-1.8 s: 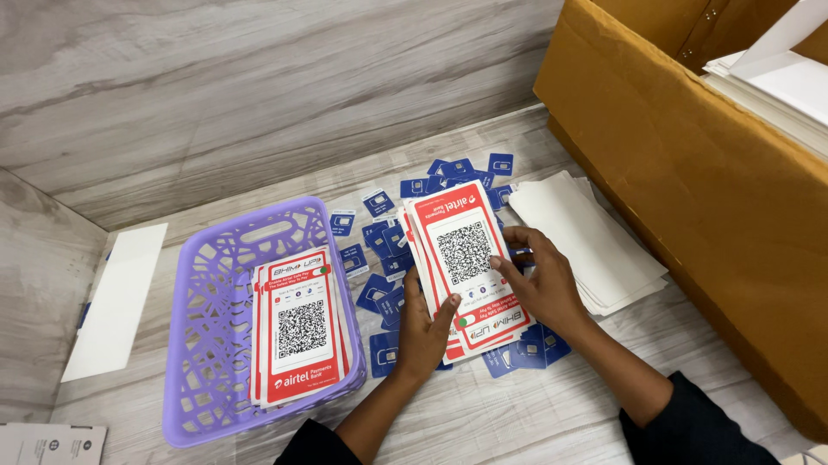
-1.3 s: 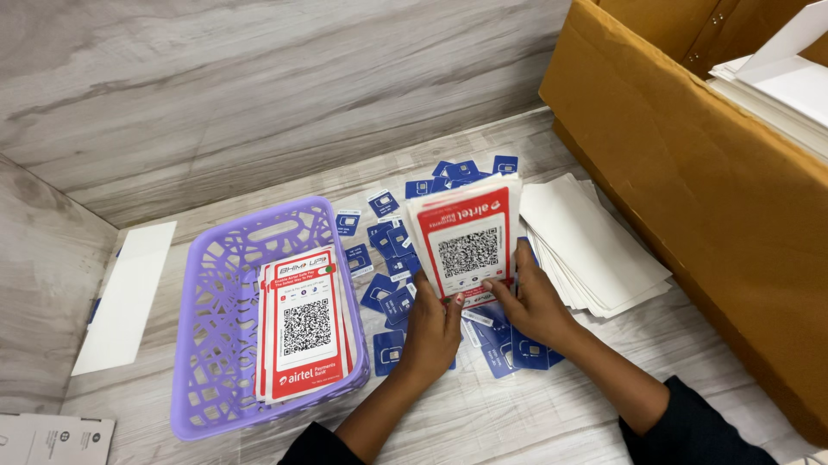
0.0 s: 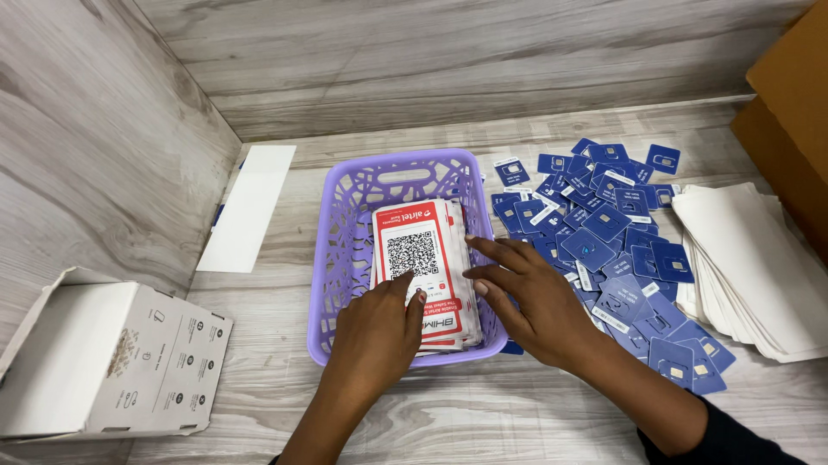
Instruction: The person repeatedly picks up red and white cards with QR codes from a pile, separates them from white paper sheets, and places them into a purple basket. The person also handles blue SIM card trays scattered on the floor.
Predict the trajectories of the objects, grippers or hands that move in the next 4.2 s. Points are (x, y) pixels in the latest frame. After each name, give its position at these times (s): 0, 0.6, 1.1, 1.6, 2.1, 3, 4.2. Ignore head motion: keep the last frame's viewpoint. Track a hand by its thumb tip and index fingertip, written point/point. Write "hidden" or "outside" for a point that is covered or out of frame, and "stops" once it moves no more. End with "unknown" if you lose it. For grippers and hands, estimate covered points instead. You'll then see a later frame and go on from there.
second bunch of red and white QR cards: hidden (797, 264) (807, 267) (812, 260) (698, 271) (652, 307) (647, 310)
red and white QR card: hidden hidden hidden hidden outside (817, 270) (682, 295)
left hand: (420, 294)/(408, 274) (666, 356)/(671, 330) (655, 313)/(663, 295) (654, 312)/(657, 290) (659, 306)/(644, 280) (631, 309)/(607, 259) (644, 306)/(602, 254)
right hand: (477, 288)/(468, 275) (722, 281)/(763, 248) (779, 296)/(779, 294) (777, 275)/(799, 285) (739, 274)/(715, 285) (784, 297)/(786, 301) (686, 300)/(707, 323)

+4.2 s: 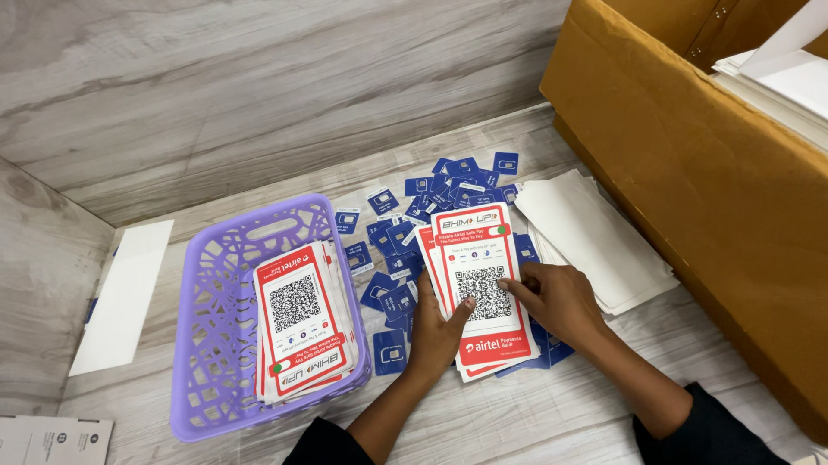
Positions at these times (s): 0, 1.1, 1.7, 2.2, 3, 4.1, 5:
red and white QR card: (484, 284) (477, 289) (465, 289) hidden hidden hidden hidden
red and white QR card: (595, 240) (580, 236) (509, 262) (477, 280) (476, 280) (476, 278) hidden
red and white QR card: hidden hidden hidden (589, 234) (586, 237) (572, 230) (481, 284)
left hand: (471, 299)/(435, 262) (461, 299)/(435, 262) (457, 288)/(439, 260) (464, 300)/(438, 262) (460, 297)/(436, 262) (460, 293)/(435, 261) (469, 298)/(439, 262)
right hand: (504, 284)/(526, 300) (581, 243)/(592, 252) (533, 250)/(530, 272) (543, 251)/(566, 249) (572, 246)/(589, 244) (566, 238)/(583, 243) (523, 272)/(525, 260)

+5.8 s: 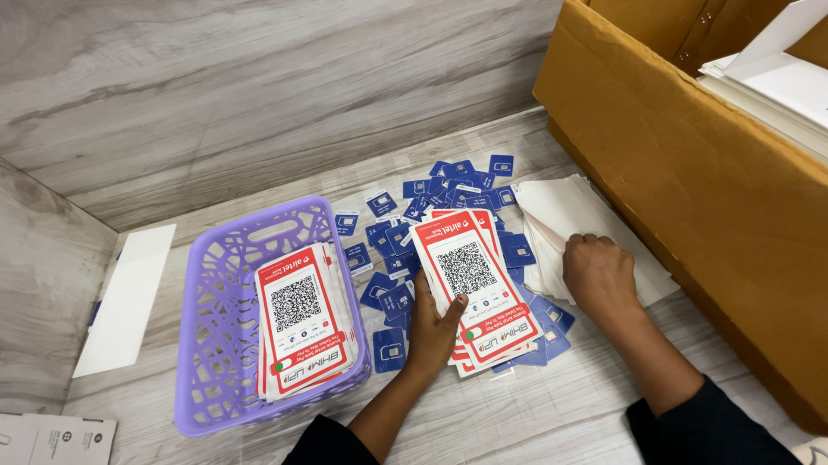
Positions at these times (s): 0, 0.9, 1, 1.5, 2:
second bunch of red and white QR cards: (475, 292) (471, 294) (479, 288) (469, 274) (487, 241)
red and white QR card: (578, 238) (496, 268) (485, 276) (464, 270) (493, 247)
left hand: (463, 296)/(434, 260) (465, 292)/(439, 261) (469, 295)/(442, 262) (455, 289)/(429, 263) (395, 272)/(445, 257)
right hand: (578, 255)/(580, 259) (526, 258)/(526, 263) (513, 269)/(519, 266) (497, 291)/(505, 259) (570, 245)/(572, 213)

